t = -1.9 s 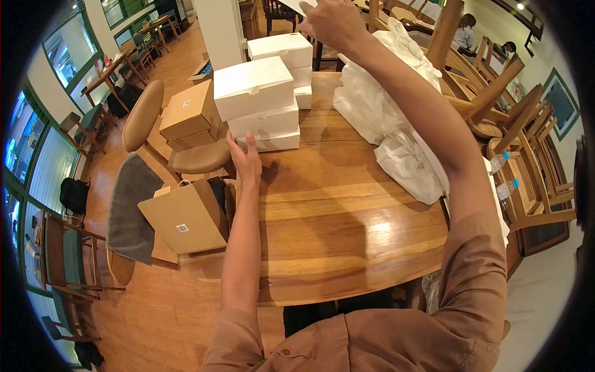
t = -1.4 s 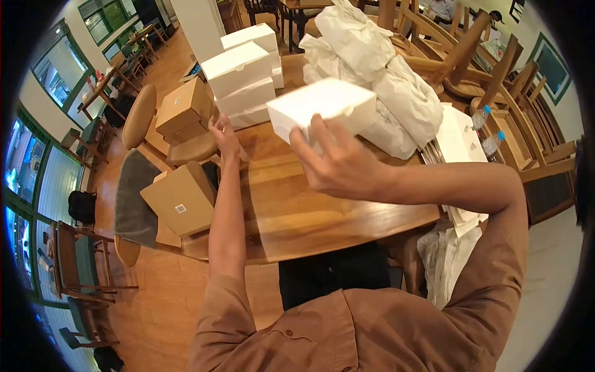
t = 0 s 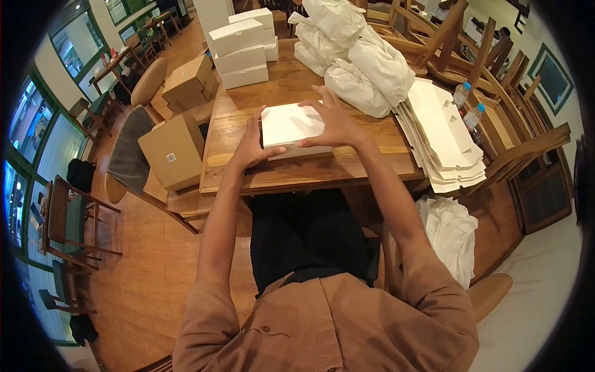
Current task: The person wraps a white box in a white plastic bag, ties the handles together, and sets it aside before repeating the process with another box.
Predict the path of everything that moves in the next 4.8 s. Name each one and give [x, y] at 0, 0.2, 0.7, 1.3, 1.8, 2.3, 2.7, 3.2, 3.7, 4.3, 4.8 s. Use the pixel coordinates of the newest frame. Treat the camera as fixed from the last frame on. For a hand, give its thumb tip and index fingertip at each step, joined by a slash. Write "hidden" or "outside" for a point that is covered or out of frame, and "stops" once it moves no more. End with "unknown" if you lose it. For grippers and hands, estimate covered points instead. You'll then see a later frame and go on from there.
white plastic bag: hidden hidden hidden hidden hidden [445, 237] [446, 239] [493, 213] [358, 37] [282, 77] [285, 81]
left hand: [286, 147]/[262, 103] [287, 151]/[264, 104] [287, 151]/[265, 107] [286, 151]/[275, 113] [287, 151]/[276, 114] [288, 153]/[270, 110] [288, 151]/[271, 110] [284, 152]/[267, 110] [271, 155]/[263, 110] [274, 145]/[263, 110] [278, 145]/[264, 111]
right hand: [300, 141]/[303, 97] [297, 147]/[281, 96] [302, 152]/[284, 105] [296, 148]/[286, 127] [331, 163]/[339, 150] [437, 224]/[449, 228] [446, 232]/[447, 233] [494, 221]/[496, 220] [357, 76]/[351, 69] [280, 94]/[281, 91] [306, 87]/[321, 77]

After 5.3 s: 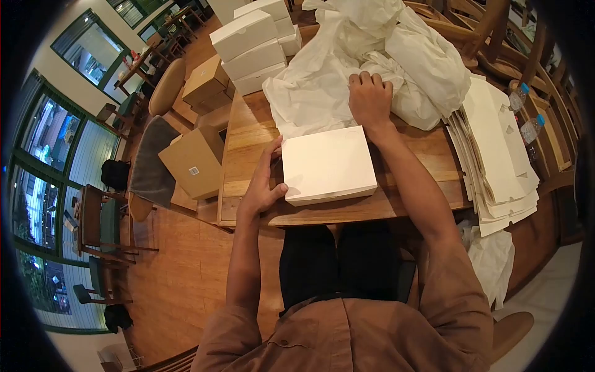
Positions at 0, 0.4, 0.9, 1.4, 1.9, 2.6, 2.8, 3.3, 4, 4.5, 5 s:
white plastic bag: [318, 86] [304, 57] [301, 68] [352, 76] [307, 89] [289, 87] [293, 85] [305, 85] [276, 83] [284, 102] [283, 97]
left hand: [289, 185]/[280, 134] [299, 131]/[260, 87] [319, 85]/[306, 61] [323, 112]/[313, 127] [259, 127]/[271, 117] [240, 120]/[235, 103] [246, 119]/[240, 96] [250, 119]/[224, 71] [231, 114]/[205, 87] [247, 121]/[237, 98] [251, 135]/[236, 111]
right hand: [358, 87]/[356, 82] [361, 70]/[358, 73] [318, 110]/[321, 90] [340, 95]/[344, 76] [294, 100]/[289, 83] [306, 111]/[286, 69] [293, 107]/[301, 86] [297, 102]/[283, 76] [268, 102]/[264, 94] [339, 203]/[316, 131] [353, 202]/[329, 122]

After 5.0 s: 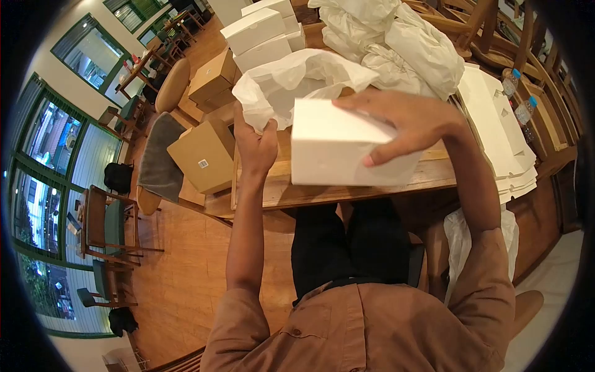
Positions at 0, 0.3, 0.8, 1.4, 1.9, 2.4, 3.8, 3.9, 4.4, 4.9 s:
white cardboard box: [351, 141] [341, 101] [326, 90] [326, 105] hidden hidden hidden hidden hidden hidden
white plastic bag: [299, 79] [299, 68] [283, 78] [285, 93] [295, 108] [306, 118] [360, 132] [363, 130] [396, 113] [383, 126]
left hand: [271, 113]/[257, 91] [284, 127]/[268, 96] [293, 137]/[280, 107] [294, 141]/[274, 103] [340, 186]/[323, 141] [250, 105]/[253, 93] [339, 109]/[348, 101] [345, 111]/[353, 102] [363, 157]/[373, 148] [393, 225]/[312, 195]
right hand: [370, 162]/[342, 98] [337, 111]/[359, 78] [305, 88]/[339, 67] [308, 108]/[338, 86] [327, 98]/[329, 83] [329, 125]/[319, 101] [366, 133]/[352, 104] [368, 122]/[364, 103] [394, 135]/[367, 96] [400, 146]/[373, 114]

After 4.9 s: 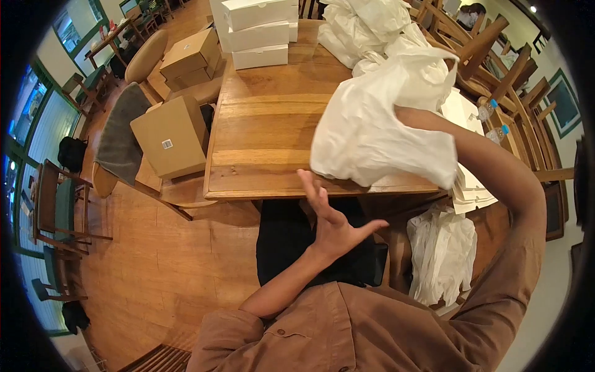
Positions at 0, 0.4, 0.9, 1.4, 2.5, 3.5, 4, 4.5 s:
white cardboard box: hidden hidden [349, 113] [342, 148] [362, 123] stops
white plastic bag: [377, 128] [355, 138] [357, 109] [368, 115] [351, 120] [342, 117] [386, 135] [389, 137]
left hand: [383, 222]/[320, 186] [405, 211]/[368, 180] [380, 163]/[319, 120] [345, 154]/[322, 137] [335, 159]/[334, 150] [279, 21]/[275, 16] [269, 74]/[256, 61] [326, 106]/[321, 98]
right hand: [391, 149]/[368, 116] [375, 140]/[339, 113] [350, 148]/[311, 96] [342, 137]/[314, 121] [394, 150]/[410, 110] [366, 106]/[359, 63] [395, 200]/[389, 177] [391, 187]/[385, 167]

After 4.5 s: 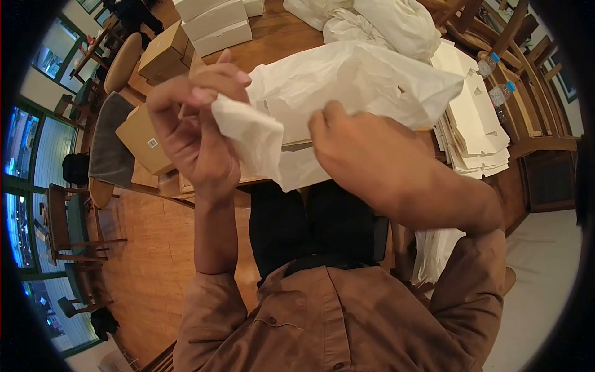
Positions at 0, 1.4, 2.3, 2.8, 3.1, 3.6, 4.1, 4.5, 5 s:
white plastic bag: [325, 107] [299, 78] [277, 71] [284, 73] [280, 74] [272, 73] [284, 79] [289, 61] [290, 76]
left hand: [206, 97]/[196, 90] [215, 60]/[201, 72] [205, 31]/[199, 20] [218, 33]/[212, 17] [220, 34]/[211, 20] [197, 50]/[211, 28] [236, 49]/[167, 24] [241, 25]/[180, 21] [285, 57]/[230, 16]
right hand: [353, 167]/[345, 142] [277, 78]/[266, 68] [272, 78]/[251, 66] [269, 66]/[284, 64] [273, 67]/[282, 62] [354, 56]/outside [323, 22]/[320, 18] [313, 55]/outside [301, 65]/[307, 32]

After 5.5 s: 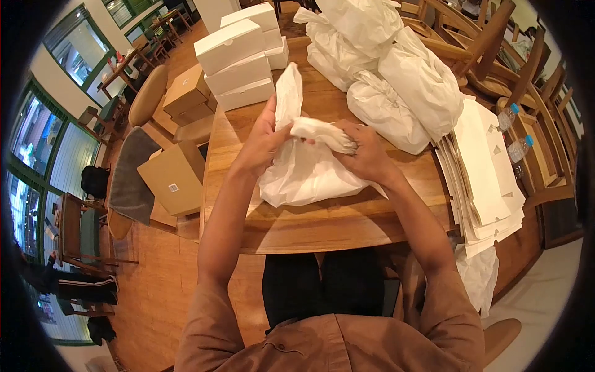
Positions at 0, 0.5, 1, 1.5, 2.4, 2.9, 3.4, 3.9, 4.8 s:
white plastic bag: [311, 163] [309, 170] [306, 170] [302, 171] [305, 172] [308, 172] [317, 171] [322, 172] [319, 164]
left hand: [302, 122]/[293, 90] [296, 114]/[301, 108] [323, 165]/[322, 126] [307, 127]/[318, 140] [298, 114]/[317, 121] [324, 171]/[329, 154] [322, 166]/[326, 162] [330, 167]/[330, 160] [308, 155]/[313, 149]
right hand: [331, 147]/[328, 129] [331, 153]/[326, 142] [325, 145]/[323, 131] [313, 161]/[313, 146] [323, 165]/[322, 160] [326, 151]/[330, 121] [332, 162]/[320, 132] [333, 132]/[331, 132] [349, 115]/[351, 119]

